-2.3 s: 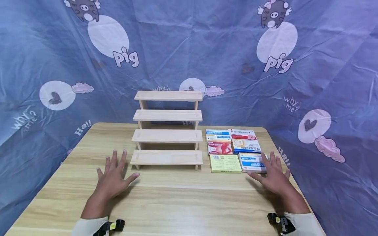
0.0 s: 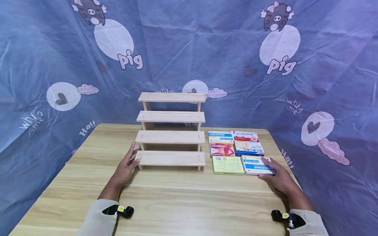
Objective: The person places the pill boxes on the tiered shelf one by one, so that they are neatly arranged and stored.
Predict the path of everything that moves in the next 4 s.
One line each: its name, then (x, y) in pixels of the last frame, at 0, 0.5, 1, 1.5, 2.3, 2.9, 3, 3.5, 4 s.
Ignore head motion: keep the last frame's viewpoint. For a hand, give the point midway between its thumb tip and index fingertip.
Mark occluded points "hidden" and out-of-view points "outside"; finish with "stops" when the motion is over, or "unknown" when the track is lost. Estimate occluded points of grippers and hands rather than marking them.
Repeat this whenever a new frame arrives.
white pill box with light blue stripes: (258, 165) (258, 165) (261, 166) (262, 163) (259, 155) (249, 143) (247, 139) (238, 126) (220, 105)
right hand: (266, 167) (267, 168) (272, 169) (273, 167) (269, 158) (259, 146) (258, 143) (246, 128) (228, 106)

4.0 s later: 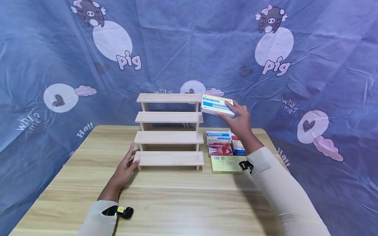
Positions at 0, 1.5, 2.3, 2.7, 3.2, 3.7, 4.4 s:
white pill box with light blue stripes: (217, 106) (165, 87) (156, 94) stops
right hand: (226, 107) (171, 86) (160, 93) (160, 93) (161, 93) (171, 94) (193, 107)

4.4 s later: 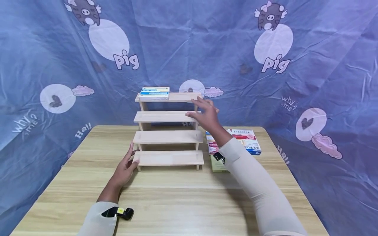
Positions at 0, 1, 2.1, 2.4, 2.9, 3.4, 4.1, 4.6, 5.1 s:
right hand: (192, 106) (220, 126) (247, 139) (251, 139) (258, 144) (257, 146) (256, 149) stops

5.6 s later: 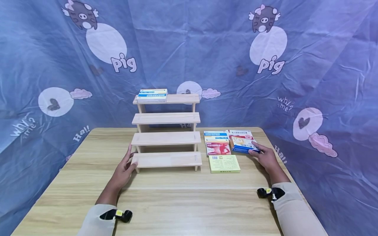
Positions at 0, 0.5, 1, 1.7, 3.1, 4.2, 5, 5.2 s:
dark blue, white and orange pill box: (245, 144) (245, 140) (240, 138) (234, 133) (215, 96) (190, 88) (184, 92) (183, 93)
right hand: (257, 147) (256, 144) (251, 140) (246, 135) (226, 98) (201, 89) (193, 92) (192, 92)

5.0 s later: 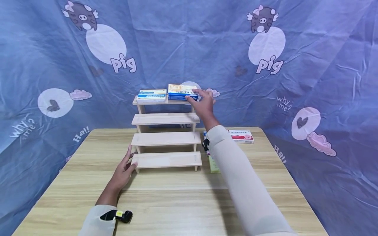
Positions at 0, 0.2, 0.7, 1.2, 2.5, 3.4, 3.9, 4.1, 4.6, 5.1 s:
right hand: (192, 92) (192, 92) (192, 94) (193, 94) (214, 100) (227, 114) (239, 121) (244, 124) (252, 130) (251, 136)

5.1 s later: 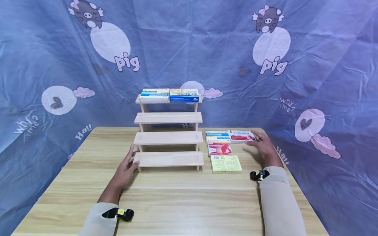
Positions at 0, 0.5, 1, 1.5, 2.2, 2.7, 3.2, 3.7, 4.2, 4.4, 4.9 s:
white pill box with red band: (242, 136) (242, 136) (243, 136) (243, 136) (243, 135) (247, 131) (250, 125) (247, 118) (233, 110) (229, 105) (216, 94)
right hand: (254, 137) (252, 138) (252, 139) (251, 139) (254, 137) (258, 134) (261, 129) (258, 122) (244, 115) (240, 111) (227, 101)

